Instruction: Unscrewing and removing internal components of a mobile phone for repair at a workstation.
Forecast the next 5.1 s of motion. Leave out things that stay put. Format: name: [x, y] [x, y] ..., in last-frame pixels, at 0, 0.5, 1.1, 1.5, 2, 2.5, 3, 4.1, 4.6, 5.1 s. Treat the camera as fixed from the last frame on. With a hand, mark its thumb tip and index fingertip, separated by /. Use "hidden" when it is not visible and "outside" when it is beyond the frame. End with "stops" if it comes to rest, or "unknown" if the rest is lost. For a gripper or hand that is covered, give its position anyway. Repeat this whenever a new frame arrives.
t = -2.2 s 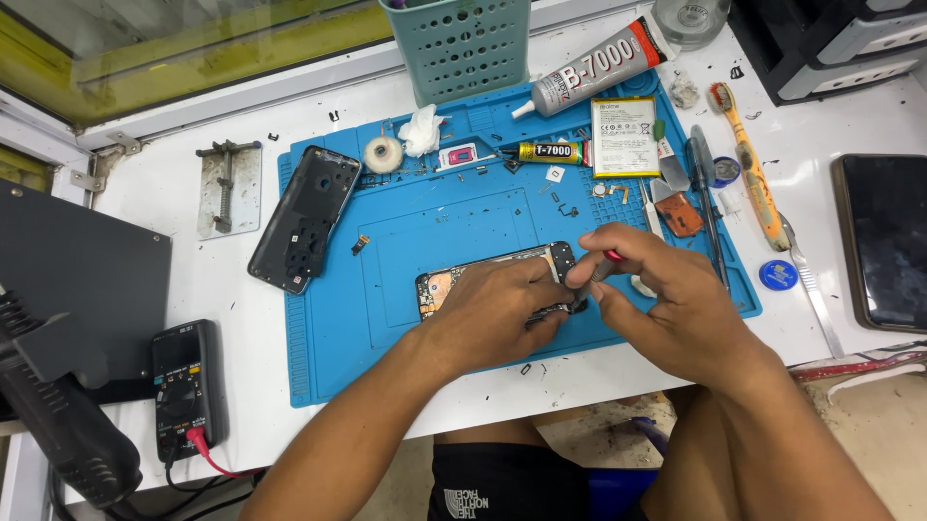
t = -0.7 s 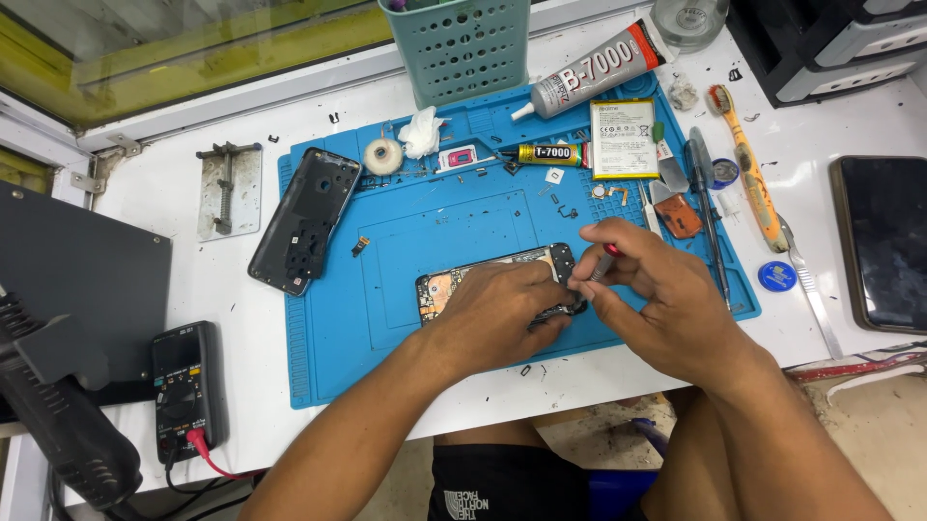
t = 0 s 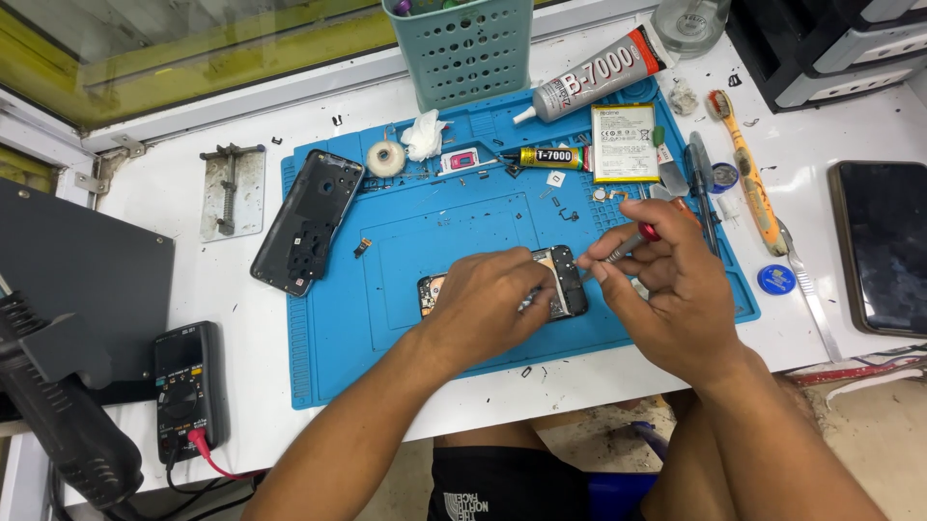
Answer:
precision screwdriver with red cap: [621, 250] [613, 238] [592, 249] [590, 247] [601, 242] [591, 238] [571, 234] [589, 238] [597, 239] [599, 237]
left hand: [545, 290]/[542, 293] [493, 234]/[504, 224] [418, 202]/[425, 198] [443, 215]/[448, 207] [439, 213]/[450, 205] [539, 275]/[541, 252] [568, 320]/[552, 275] [569, 324]/[562, 267] [569, 323]/[562, 270] [568, 319]/[560, 274]
right hand: [598, 271]/[622, 211] [592, 256]/[617, 200] [570, 261]/[585, 219] [574, 259]/[579, 222] [583, 257]/[596, 214] [571, 254]/[580, 211] [551, 251]/[555, 206] [568, 255]/[580, 207] [572, 257]/[593, 206] [580, 255]/[590, 206]

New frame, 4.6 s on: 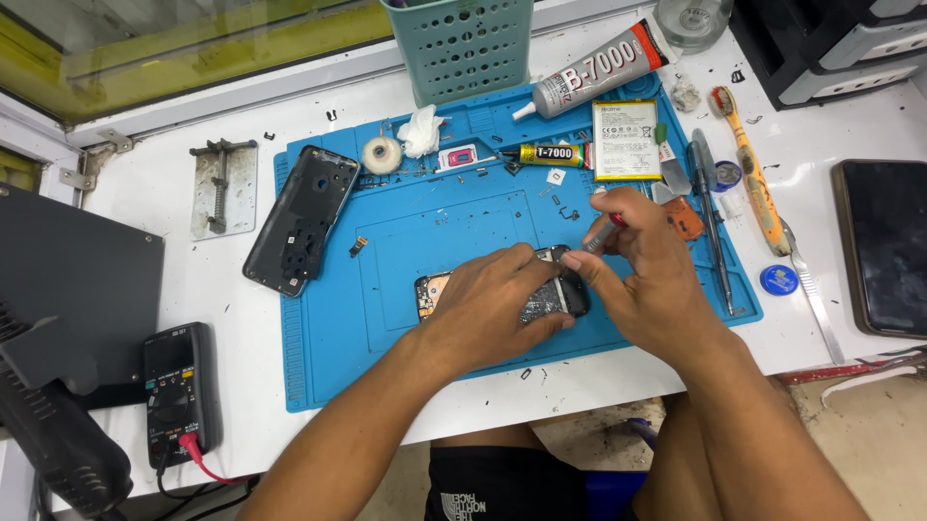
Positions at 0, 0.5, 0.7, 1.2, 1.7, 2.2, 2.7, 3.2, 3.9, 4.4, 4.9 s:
precision screwdriver with red cap: [598, 239] [600, 238] [601, 237] [599, 237] [598, 242] [591, 248] [594, 245] [598, 242] [619, 229] [621, 226] [592, 233]
left hand: [569, 324]/[562, 270] [569, 320]/[560, 275] [568, 319]/[561, 277] [567, 319]/[563, 276] [567, 320]/[564, 272] [567, 318]/[565, 268] [567, 316]/[564, 266] [559, 303]/[562, 267] [532, 275]/[541, 271] [473, 222]/[474, 239] [428, 212]/[432, 200]
right hand: [572, 257]/[595, 205] [581, 256]/[592, 205] [574, 267]/[598, 199] [578, 263]/[593, 204] [583, 258]/[592, 210] [585, 264]/[582, 216] [574, 265]/[587, 208] [583, 261]/[597, 201] [597, 246]/[630, 180] [600, 243]/[632, 177] [570, 241]/[582, 200]

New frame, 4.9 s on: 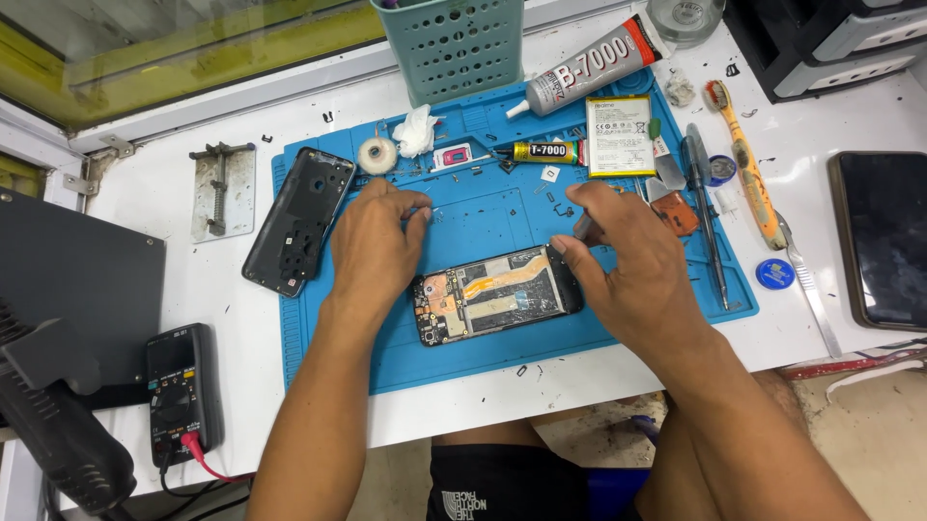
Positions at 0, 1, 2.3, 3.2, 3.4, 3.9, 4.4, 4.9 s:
precision screwdriver with red cap: [584, 229] [594, 225] [594, 219] [591, 217] [604, 212] [598, 225] stops
left hand: [423, 211]/[428, 199] [501, 240]/[504, 212] [552, 293]/[545, 270] stops
right hand: [562, 238]/[573, 197] [592, 240]/[587, 189] [585, 234]/[589, 181] [582, 234]/[582, 178] [577, 232]/[599, 178] [579, 241]/[593, 195] [589, 241]/[594, 190] [575, 243]/[599, 190]

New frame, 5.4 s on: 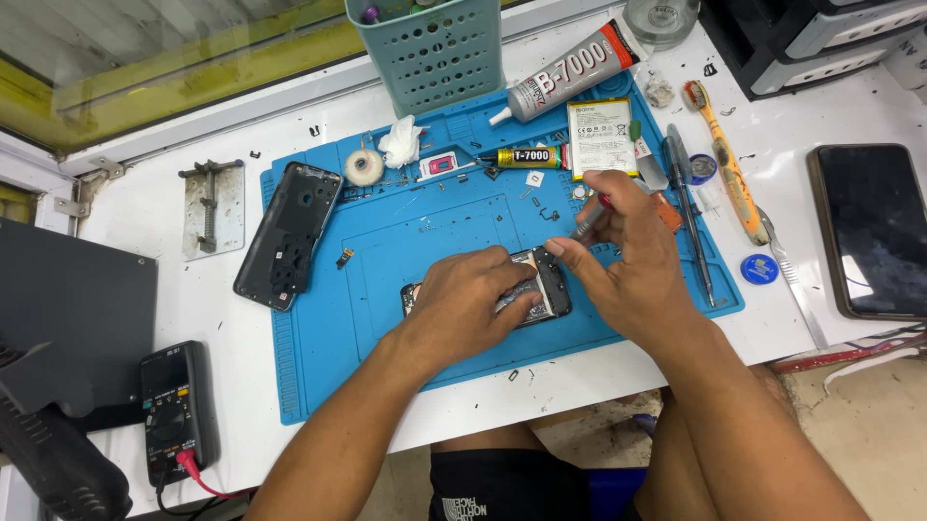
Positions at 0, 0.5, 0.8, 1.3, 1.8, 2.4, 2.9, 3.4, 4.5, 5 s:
precision screwdriver with red cap: [588, 220] [595, 218] [598, 217] [597, 217] [595, 212] [571, 217] [576, 227] [609, 224] [600, 217] [584, 214]
left hand: [534, 297]/[531, 280] [535, 297]/[533, 279] [533, 293]/[533, 272] [522, 271]/[523, 269] [518, 277]/[513, 270] [526, 280]/[521, 284] [426, 228]/[427, 219] [467, 230]/[464, 209] [535, 279]/[540, 261] [541, 297]/[539, 275]
right hand: [555, 245]/[587, 182] [572, 238]/[598, 173] [577, 235]/[610, 167] [574, 235]/[614, 170] [574, 228]/[607, 160] [552, 229]/[569, 176] [556, 234]/[567, 186] [588, 235]/[602, 191] [597, 227]/[604, 175] [571, 222]/[581, 169]

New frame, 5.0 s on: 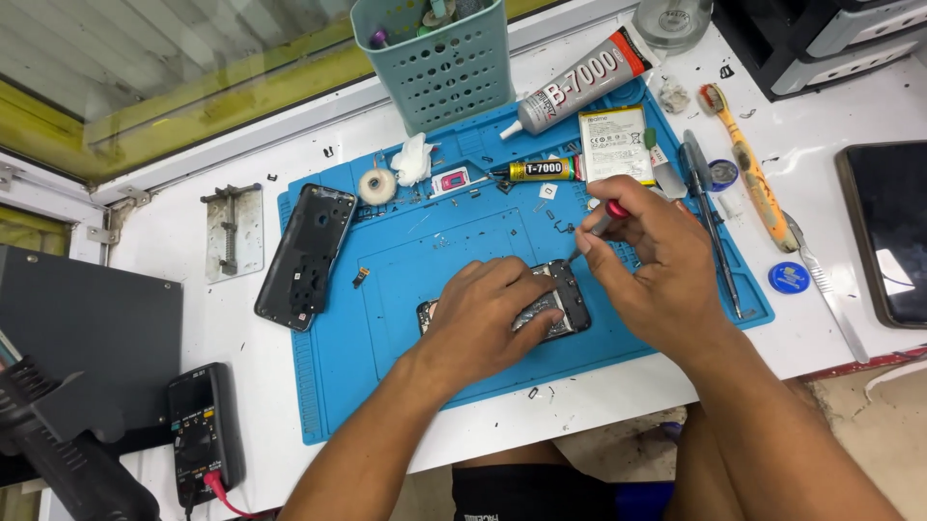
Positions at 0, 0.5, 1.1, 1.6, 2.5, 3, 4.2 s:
left hand: [556, 313]/[553, 290] [559, 320]/[551, 296] [559, 316]/[551, 295] [558, 316]/[552, 294] [556, 315]/[552, 295] [556, 314]/[552, 296] [541, 289]/[540, 273]
right hand: [584, 236]/[592, 183] [586, 237]/[600, 174] [566, 241]/[601, 170] [581, 241]/[596, 173] [588, 238]/[622, 164] [588, 247]/[620, 169] [584, 249]/[641, 169]

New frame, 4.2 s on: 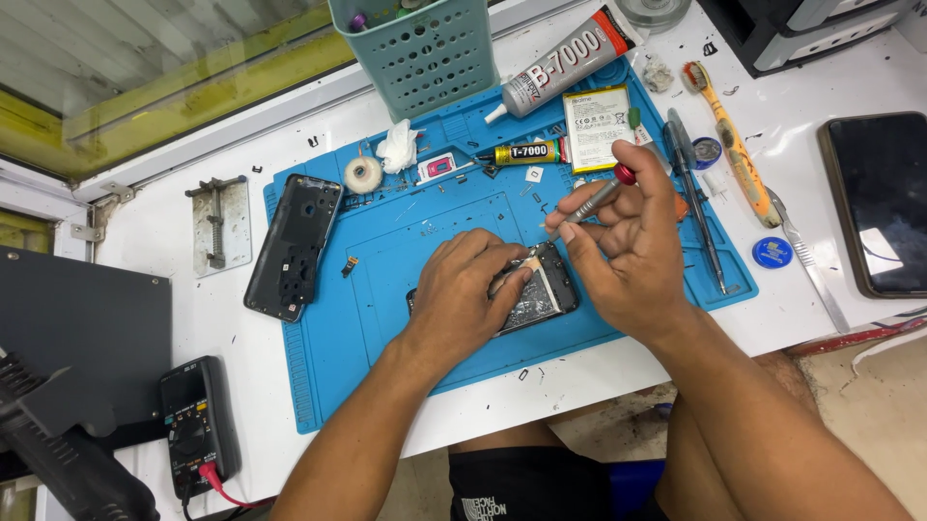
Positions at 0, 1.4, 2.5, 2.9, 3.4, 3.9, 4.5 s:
precision screwdriver with red cap: [591, 204] [554, 214] [539, 207] [535, 203] [534, 209] [539, 203] [543, 195]
left hand: [528, 271]/[526, 255] [422, 227]/[429, 219] [543, 298]/[534, 258] [542, 296]/[533, 257] [539, 292]/[531, 256] [536, 283]/[529, 252] [540, 293]/[529, 252]
right hand: [569, 229]/[623, 146] [544, 226]/[546, 172] [512, 223]/[523, 162] [520, 215]/[513, 167] [521, 223]/[508, 173] [533, 223]/[520, 164] [535, 219]/[523, 152]

